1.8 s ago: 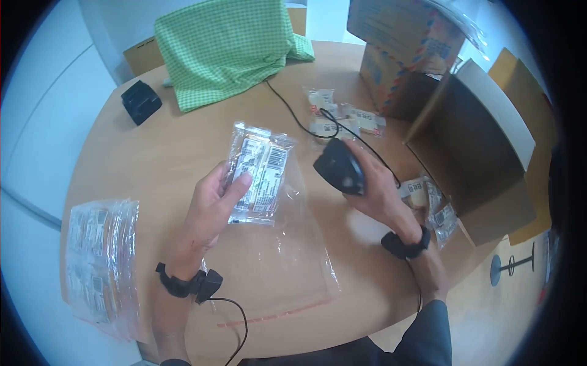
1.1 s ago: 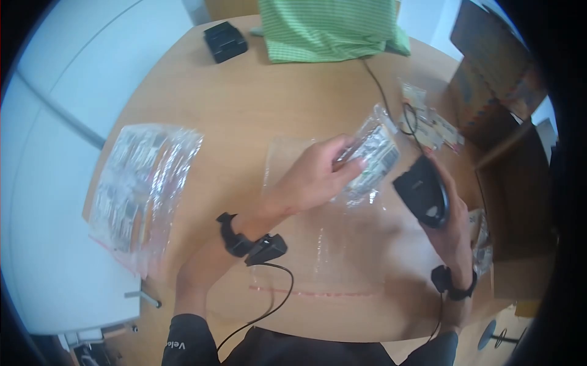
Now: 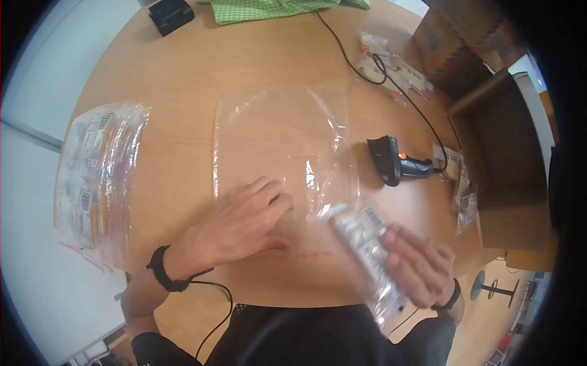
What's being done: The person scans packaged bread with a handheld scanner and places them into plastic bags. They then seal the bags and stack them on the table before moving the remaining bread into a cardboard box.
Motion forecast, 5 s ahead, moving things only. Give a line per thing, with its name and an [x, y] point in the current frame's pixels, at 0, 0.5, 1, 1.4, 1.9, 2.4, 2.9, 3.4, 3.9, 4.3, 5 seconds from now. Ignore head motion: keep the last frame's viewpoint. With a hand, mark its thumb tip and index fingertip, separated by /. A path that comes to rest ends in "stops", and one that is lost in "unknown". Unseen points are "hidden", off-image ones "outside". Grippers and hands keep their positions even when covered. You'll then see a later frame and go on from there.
black handheld barcode scanner: [396, 163] [396, 163] [396, 163] [396, 163] [396, 163] [396, 163] [396, 163] [396, 163] [385, 158] [422, 157] [391, 133]
clear plastic bag with red strip: [284, 172] [288, 173] [268, 152] [263, 143] [275, 151] [312, 173] stops
packaged bread slice: [369, 252] [307, 236] [267, 159] [258, 134] [232, 121] [241, 136] stops
packaged bread slice: [467, 210] [467, 210] [467, 210] [467, 210] [467, 210] [467, 210] [475, 208] [392, 165] [316, 105] [297, 107] [322, 74]
left hand: [293, 232]/[288, 211] [294, 215]/[294, 208] [302, 293]/[296, 250] [306, 277]/[296, 226] [295, 298]/[298, 251] [279, 306]/[300, 266] [313, 318]/[329, 276] [373, 164]/[377, 159] [302, 91]/[303, 79] [286, 103]/[281, 68] [317, 109]/[316, 82]
right hand: [384, 264]/[386, 254] [327, 255]/[312, 235] [303, 231]/[290, 197] [300, 205]/[282, 174] [276, 211]/[259, 184] [459, 193]/[478, 171] [464, 219]/[476, 201] [366, 249]/[370, 225] [398, 175]/[394, 128] [414, 168]/[438, 107] [390, 162]/[407, 91]

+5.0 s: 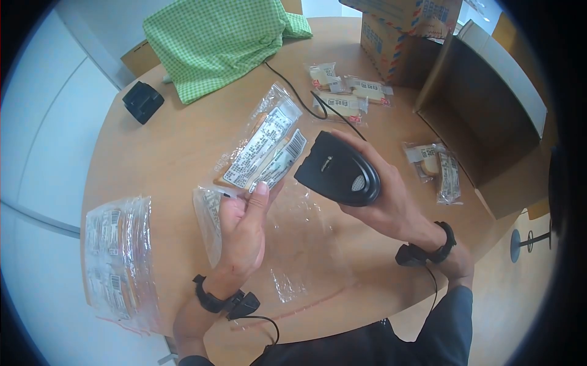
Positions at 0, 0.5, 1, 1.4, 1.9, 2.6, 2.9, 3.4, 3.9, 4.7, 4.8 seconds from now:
black handheld barcode scanner: [339, 172] [357, 197] [360, 206] [360, 206] [360, 206] [360, 206] [360, 206] [360, 206] [360, 206] [361, 197] [362, 185]
clear plastic bag with red strip: [280, 247] [280, 247] [280, 247] [260, 241] [258, 243] [263, 228] [269, 238] stops
packaged bread slice: [262, 146] [244, 178] [293, 255] [330, 302] [294, 258] [274, 186] stops
packaged bread slice: [449, 178] [449, 178] [449, 178] [449, 178] [449, 178] [449, 178] [449, 178] [450, 182] [392, 191] [273, 163] [276, 164]
left hand: [263, 183]/[259, 156] [246, 195]/[250, 171] [303, 271]/[288, 237] [285, 293]/[280, 279] [283, 306]/[277, 295] [289, 340]/[286, 313] [282, 340]/[287, 320] [307, 272]/[307, 242] [337, 233]/[336, 194] [255, 164]/[262, 155] [260, 166]/[267, 156]
right hand: [343, 200]/[336, 132] [364, 215]/[352, 159] [339, 303]/[327, 214] [367, 303]/[361, 300] [325, 302]/[307, 284] [296, 277]/[290, 253] [416, 212]/[420, 191] [445, 188]/[454, 166] [413, 198]/[405, 178] [370, 209]/[360, 163] [367, 207]/[360, 149]

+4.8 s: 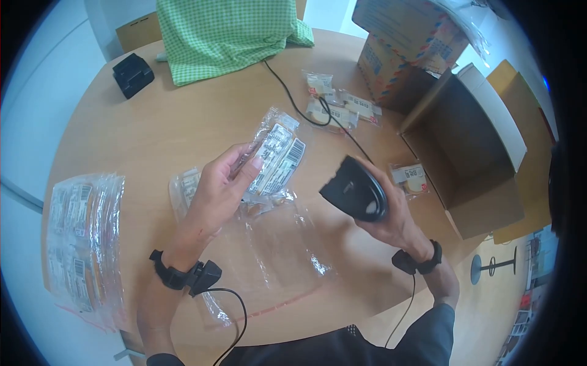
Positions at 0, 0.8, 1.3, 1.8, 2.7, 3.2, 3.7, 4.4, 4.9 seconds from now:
black handheld barcode scanner: [356, 191] [349, 201] [349, 210] [349, 210] [349, 210] [349, 210] [349, 210] [349, 210] [345, 200]
packaged bread slice: [273, 159] [262, 161] [244, 242] [298, 331] [242, 272] [240, 277] stops
packaged bread slice: [409, 178] [409, 178] [409, 178] [409, 178] [409, 178] [412, 183] [415, 171] [270, 172] [278, 181]
left hand: [259, 158]/[264, 150] [247, 157]/[248, 149] [250, 239]/[236, 222] [242, 299]/[242, 285] [244, 307]/[249, 283] [240, 308]/[248, 283] [284, 266]/[279, 217] [265, 187]/[265, 172] [276, 199]/[265, 181]
right hand: [355, 213]/[358, 158] [355, 214]/[351, 163] [342, 256]/[331, 202] [331, 329]/[324, 326] [304, 322]/[281, 307] [416, 198]/[407, 168] [431, 173]/[430, 140] [374, 223]/[356, 184] [357, 231]/[344, 167]

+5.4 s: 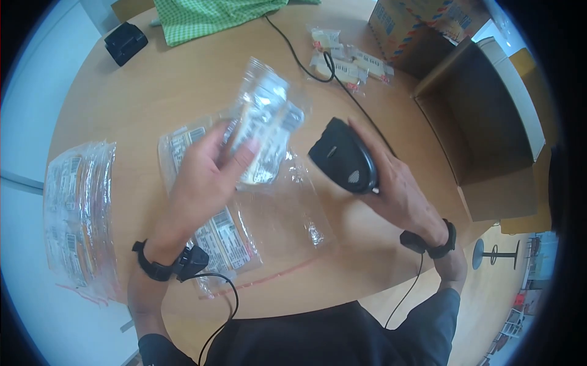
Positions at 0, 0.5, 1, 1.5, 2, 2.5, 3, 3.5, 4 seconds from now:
black handheld barcode scanner: [346, 158] [363, 171] [373, 169] stops
clear plastic bag with red strip: [242, 206] [242, 206] [242, 206] [237, 198] [242, 196] [238, 192] [238, 192] [233, 201] [226, 187]
packaged bread slice: [186, 151] [186, 151] [186, 151] [186, 151] [186, 151] [186, 151] [186, 151] [195, 162] [197, 149]
packaged bread slice: [223, 240] [223, 240] [223, 240] [223, 240] [223, 240] [223, 240] [223, 240] [204, 244] [193, 228]
packaged bread slice: [263, 126] [253, 172] [318, 298] [303, 283] [296, 235] [288, 212] [293, 221] [291, 213] [286, 203]
left hand: [253, 141]/[250, 126] [238, 188]/[248, 170] [274, 278]/[268, 244] [264, 265]/[260, 250] [254, 273]/[253, 262] [257, 290]/[252, 263] [241, 327]/[238, 291] [221, 286]/[212, 282] [192, 258]/[186, 258]
right hand: [358, 187]/[353, 120] [381, 194]/[365, 148] [348, 303]/[347, 296] [328, 298]/[313, 293] [317, 278]/[306, 266] [320, 267]/[305, 258] [343, 264]/[327, 254] [323, 256]/[319, 239] [314, 230]/[322, 233]

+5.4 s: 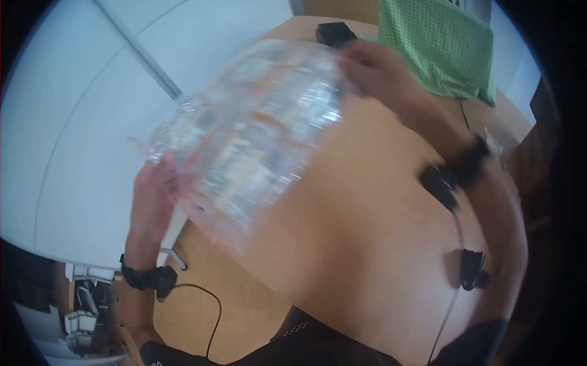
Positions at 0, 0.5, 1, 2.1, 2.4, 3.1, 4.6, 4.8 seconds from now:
clear plastic bag with red strip: [249, 142] [234, 150] [248, 151] stops
clear plastic bag: hidden hidden hidden hidden hidden [442, 157] [409, 227] [410, 233]
packaged bread slice: [509, 187] [509, 187] [509, 187] [509, 187] [509, 187] [509, 187] [515, 249] [487, 267]
left hand: [170, 159]/[183, 157] [171, 172]/[175, 177] [312, 241]/[319, 218] [429, 224]/[433, 224] [430, 226]/[433, 225] [442, 172]/[433, 158] [375, 263]/[392, 254] [430, 274]/[434, 257]
right hand: [341, 67]/[343, 74] [288, 98]/[289, 94] [423, 283]/[429, 279] unknown

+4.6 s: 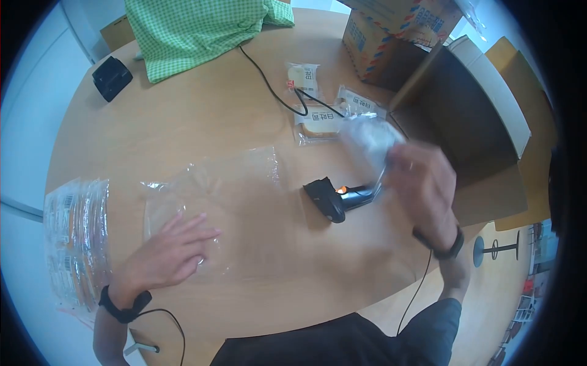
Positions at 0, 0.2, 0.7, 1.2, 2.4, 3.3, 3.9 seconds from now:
clear plastic bag: [218, 212] [218, 221] [218, 221] [218, 221] [218, 221] [222, 201] [219, 215]
packaged bread slice: [371, 145] [335, 194] [266, 254] [208, 150] [225, 184] [318, 260] [263, 272]
left hand: [202, 272]/[213, 252] [242, 262]/[245, 235] [225, 227]/[271, 217] [208, 166]/[213, 151] [203, 186]/[223, 176] [249, 258]/[250, 231] [225, 248]/[223, 245]
right hand: [393, 162]/[400, 168] [342, 244]/[347, 254] [326, 284]/[321, 293] [364, 211]/[342, 174] [342, 217]/[333, 161] [357, 263]/[360, 257] [316, 288]/[303, 283]

